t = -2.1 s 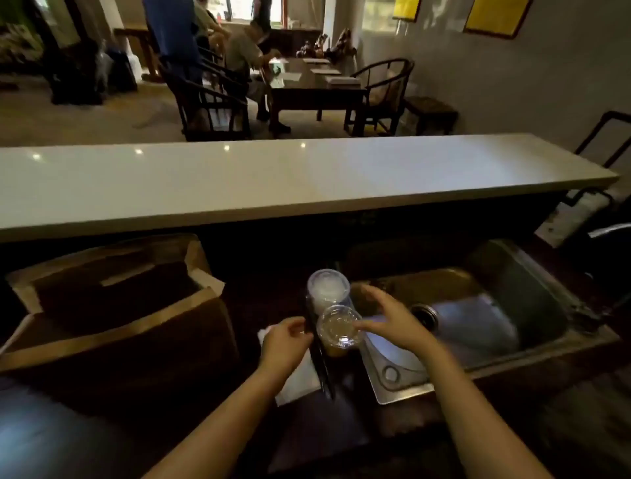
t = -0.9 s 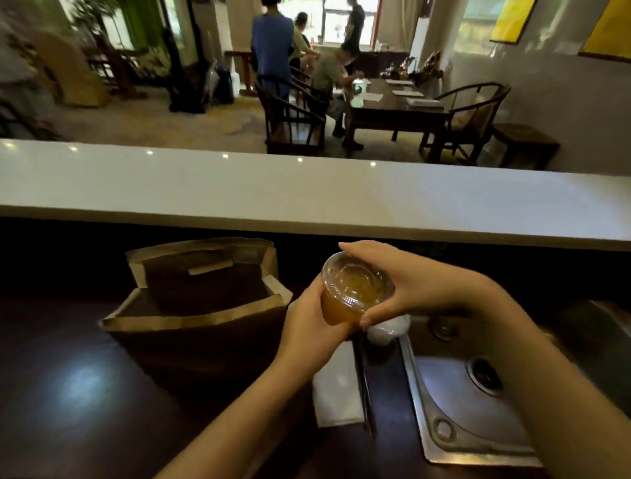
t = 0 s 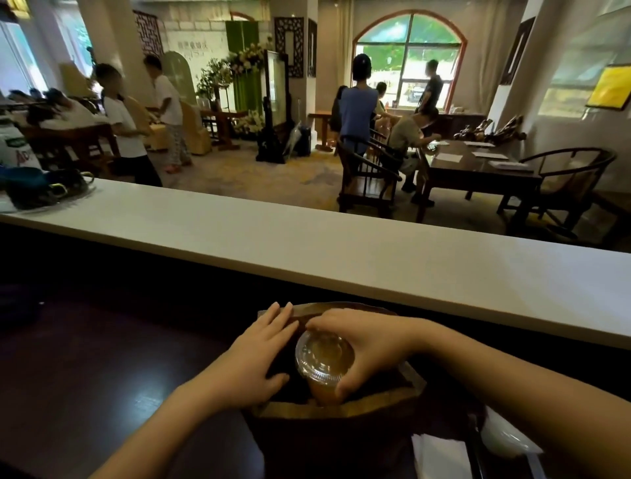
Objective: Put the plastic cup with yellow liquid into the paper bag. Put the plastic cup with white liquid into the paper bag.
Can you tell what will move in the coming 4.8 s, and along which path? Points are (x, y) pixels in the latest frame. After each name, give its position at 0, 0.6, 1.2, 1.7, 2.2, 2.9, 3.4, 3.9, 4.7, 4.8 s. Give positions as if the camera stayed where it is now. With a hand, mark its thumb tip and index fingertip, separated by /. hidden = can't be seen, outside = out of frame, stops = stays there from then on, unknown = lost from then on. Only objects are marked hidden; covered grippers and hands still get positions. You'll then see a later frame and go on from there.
plastic cup with yellow liquid: (324, 363) (294, 416) (286, 422) (293, 401) stops
plastic cup with white liquid: (507, 436) (507, 436) (507, 436) (507, 436) (507, 436) (513, 429) (507, 417) (528, 356) (435, 298) (427, 297)
brown paper bag: (333, 400) (329, 422) (326, 423) (333, 391) (333, 393) (333, 393) (333, 393) (333, 393) (329, 385) (319, 382)
left hand: (295, 369)/(305, 308) (285, 437)/(285, 329) (283, 438)/(281, 329) (277, 401)/(282, 309) (370, 344)/(355, 288) (500, 464)/(473, 407) (508, 453)/(498, 410) (544, 384)/(521, 335) (339, 317)/(348, 325) (336, 308)/(341, 316)
right hand: (331, 383)/(302, 321) (306, 434)/(285, 377) (295, 443)/(282, 378) (374, 394)/(334, 326) (447, 369)/(411, 295) (517, 468)/(550, 413) (498, 436)/(530, 397) (524, 374)/(526, 325) (424, 307)/(440, 253) (413, 308)/(429, 250)

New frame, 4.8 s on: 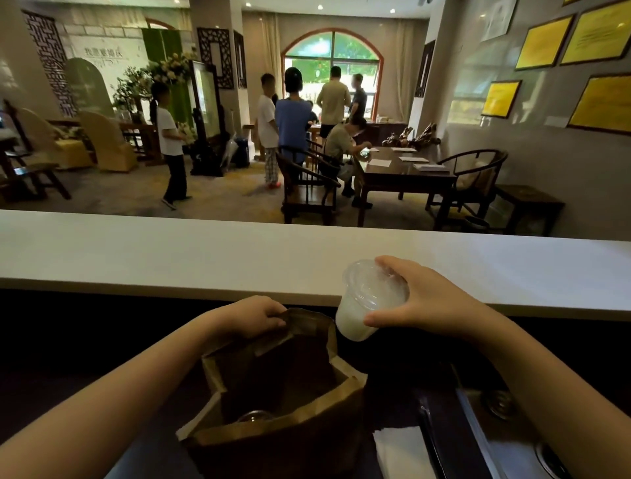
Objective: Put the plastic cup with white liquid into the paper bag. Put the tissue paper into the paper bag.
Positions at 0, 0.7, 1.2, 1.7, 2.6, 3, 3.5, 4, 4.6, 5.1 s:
plastic cup with white liquid: (369, 299) (316, 343) (225, 386) (231, 394) (231, 401) (231, 405) (237, 405) stops
white tissue paper: (403, 454) (403, 454) (403, 454) (403, 454) (403, 454) (403, 454) (403, 454) (403, 454) outside (405, 477)
brown paper bag: (276, 403) (261, 411) (235, 424) (235, 406) (231, 410) (231, 407) (239, 407) (236, 421) stops
left hand: (286, 322)/(292, 329) (235, 335)/(242, 339) (197, 357)/(202, 343) (211, 370)/(236, 318) (203, 383)/(228, 320) (198, 391)/(217, 316) (204, 388)/(222, 306) (243, 349)/(245, 295) (387, 470)/(375, 449) (394, 471)/(387, 454)
right hand: (357, 313)/(367, 254) (307, 371)/(314, 317) (223, 418)/(228, 351) (234, 413)/(234, 354) (229, 419)/(235, 373) (241, 438)/(234, 364) (280, 404)/(252, 339) (299, 370)/(279, 307) (434, 467)/(436, 459) outside/(423, 450)

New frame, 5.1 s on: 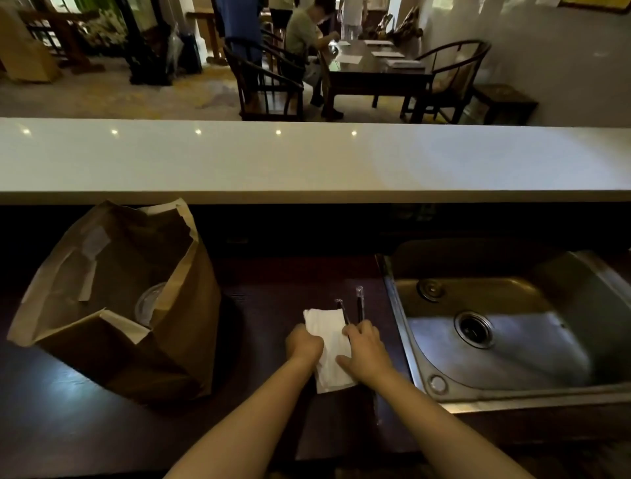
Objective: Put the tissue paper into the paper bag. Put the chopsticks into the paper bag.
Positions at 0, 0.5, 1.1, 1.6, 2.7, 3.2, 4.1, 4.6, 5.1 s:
white tissue paper: (329, 349) (298, 255) (129, 240) (147, 313) (149, 309) stops
wrapped black chopsticks: (355, 316) (355, 316) (355, 316) (355, 316) (355, 316) (355, 316) (358, 324) (330, 278) (165, 185)
brown paper bag: (126, 304) (126, 304) (126, 304) (129, 308) (154, 308) (157, 309) (137, 307) stops
left hand: (314, 344)/(313, 333) (287, 251)/(288, 236) (90, 262)/(81, 218) (86, 347)/(24, 247) (104, 334)/(71, 233) (138, 258)/(111, 198) (356, 335)/(357, 324) (333, 257)/(343, 256) (187, 168)/(206, 179)
right hand: (337, 352)/(344, 327) (305, 251)/(307, 246) (138, 215)/(143, 221) (137, 301)/(155, 291) (137, 315)/(139, 247) (198, 250)/(191, 223) (369, 356)/(371, 344) (340, 310)/(333, 322) (177, 133)/(180, 131)

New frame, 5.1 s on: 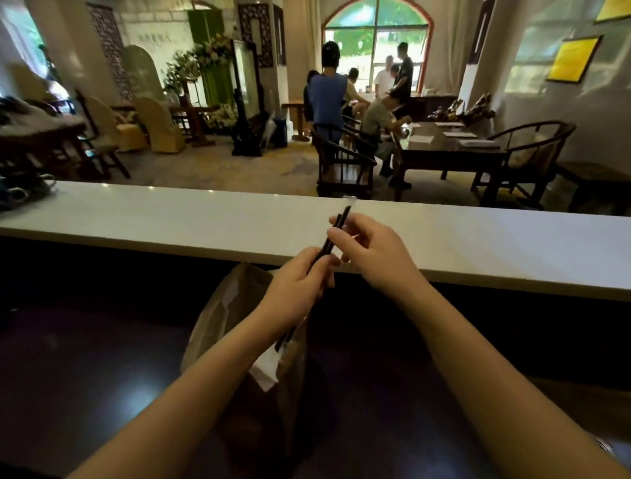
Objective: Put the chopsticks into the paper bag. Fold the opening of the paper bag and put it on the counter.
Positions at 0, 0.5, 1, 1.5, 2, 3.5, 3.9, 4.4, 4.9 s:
wrapped black chopsticks: (318, 265) (234, 299) (250, 367) (253, 363) (257, 342) hidden hidden hidden hidden
brown paper bag: (251, 360) (259, 360) (267, 357) (267, 353) (267, 350) (396, 383) (398, 381) (394, 371) (393, 377)
left hand: (331, 251)/(344, 261) (235, 340)/(223, 289) (231, 383)/(199, 303) (237, 375)/(220, 304) (293, 407)/(296, 366) (320, 397)/(337, 358) (356, 369)/(363, 358) (353, 350)/(369, 337) (349, 342)/(351, 326)
right hand: (329, 227)/(326, 223) (235, 275)/(239, 273) (255, 380)/(249, 374) (259, 367)/(239, 350) (269, 288)/(278, 286) (483, 382)/(467, 357) (475, 361)/(462, 348) (460, 343)/(443, 333) (457, 332)/(446, 322)

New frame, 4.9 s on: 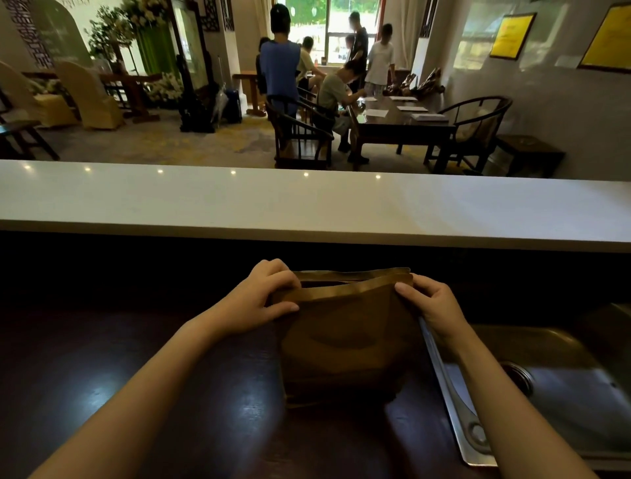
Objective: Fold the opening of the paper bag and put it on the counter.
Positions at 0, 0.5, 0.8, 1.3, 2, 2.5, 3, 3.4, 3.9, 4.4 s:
brown paper bag: (344, 334) (344, 340) (348, 342) (349, 344) (347, 335) (348, 351) (344, 357) (341, 353) (345, 355) (347, 354)
left hand: (298, 304)/(301, 289) (291, 278)/(301, 279) (293, 273)/(304, 277) (342, 296)/(341, 288) (317, 277)/(320, 281) (310, 301)/(299, 312) (319, 303)/(320, 289) (312, 306)/(309, 307) (298, 302)/(305, 315) (295, 291)/(306, 312)
right hand: (398, 286)/(389, 278) (398, 283)/(397, 276) (405, 279)/(402, 273) (403, 284)/(395, 280) (392, 266)/(399, 287) (392, 289)/(398, 305) (330, 297)/(332, 302) (365, 303)/(375, 315) (397, 292)/(386, 305) (406, 287)/(404, 316)

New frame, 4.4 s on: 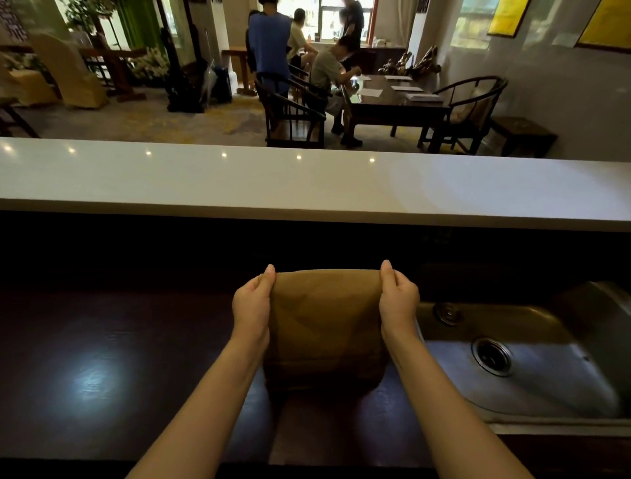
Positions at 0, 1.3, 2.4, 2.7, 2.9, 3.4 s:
brown paper bag: (325, 329) (338, 195) (319, 129) stops
left hand: (274, 268)/(286, 288) (287, 101)/(278, 118) (289, 52)/(290, 63) (290, 55)/(291, 73) (290, 56)/(294, 59) (293, 55)/(291, 61)
right hand: (386, 263)/(382, 292) (420, 88)/(396, 113) (373, 55)/(365, 66) (375, 60)/(366, 68) (372, 57)/(365, 65) (368, 59)/(365, 64)

